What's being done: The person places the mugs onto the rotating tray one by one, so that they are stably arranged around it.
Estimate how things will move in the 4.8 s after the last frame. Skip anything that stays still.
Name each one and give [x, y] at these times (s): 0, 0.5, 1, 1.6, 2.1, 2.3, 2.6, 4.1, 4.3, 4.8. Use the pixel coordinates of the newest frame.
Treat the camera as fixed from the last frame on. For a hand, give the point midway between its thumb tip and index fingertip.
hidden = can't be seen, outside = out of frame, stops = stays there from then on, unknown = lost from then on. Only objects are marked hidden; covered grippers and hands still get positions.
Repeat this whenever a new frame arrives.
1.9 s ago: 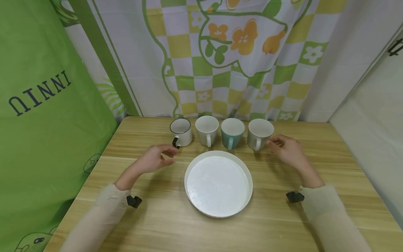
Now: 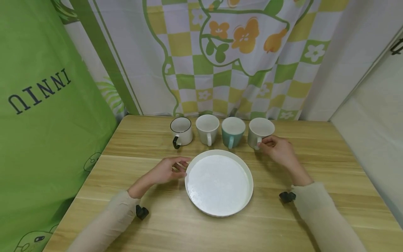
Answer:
right hand: [262, 143] [263, 143] [268, 142] [270, 140] stops

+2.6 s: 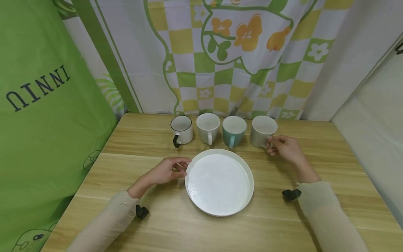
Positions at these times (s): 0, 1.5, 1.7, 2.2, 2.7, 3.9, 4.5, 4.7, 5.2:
white ceramic mug: [263, 131] [265, 131] [265, 131] [266, 130] [266, 130] [258, 132] [245, 138] [241, 140] [230, 144]
right hand: [270, 139] [271, 140] [271, 140] [273, 140] [273, 141] [268, 146] [258, 152] [254, 155] [244, 160]

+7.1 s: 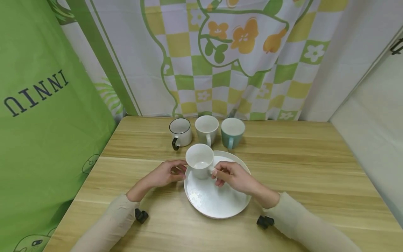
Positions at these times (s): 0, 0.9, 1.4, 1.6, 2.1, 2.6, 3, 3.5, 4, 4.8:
right hand: [215, 174] [219, 167] [222, 161] [221, 160] [222, 157] [222, 153] [223, 153] [230, 149] [235, 145] [237, 143]

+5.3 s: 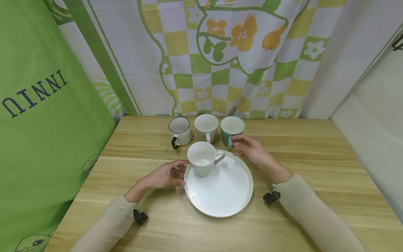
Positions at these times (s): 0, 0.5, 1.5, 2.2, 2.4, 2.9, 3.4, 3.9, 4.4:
right hand: [236, 141] [236, 144] [243, 142] stops

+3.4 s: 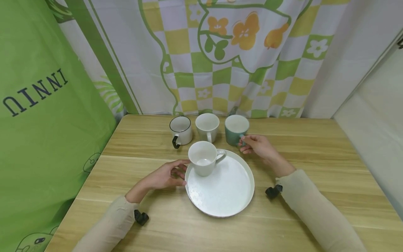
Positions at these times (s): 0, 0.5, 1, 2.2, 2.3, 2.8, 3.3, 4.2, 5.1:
teal mug with white interior: [237, 130] [237, 130] [236, 130] [242, 130] [242, 131] [243, 134] [244, 140] [240, 154] [236, 161]
right hand: [243, 140] [244, 139] [244, 139] [251, 143] [252, 143] [254, 148] [259, 155] [261, 170] [255, 175]

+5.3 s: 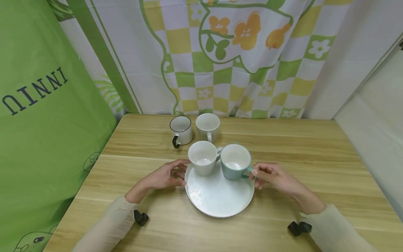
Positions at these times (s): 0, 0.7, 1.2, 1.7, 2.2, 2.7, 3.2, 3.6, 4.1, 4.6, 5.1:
left hand: [192, 172] [192, 172] [192, 173] [192, 172] [192, 172] [192, 172] [189, 167] [186, 161] [179, 153] [175, 147] [173, 144]
right hand: [255, 175] [251, 170] [253, 161] [253, 159] [253, 157] [255, 159] [257, 161] [258, 163] [259, 170] [257, 174] [255, 176]

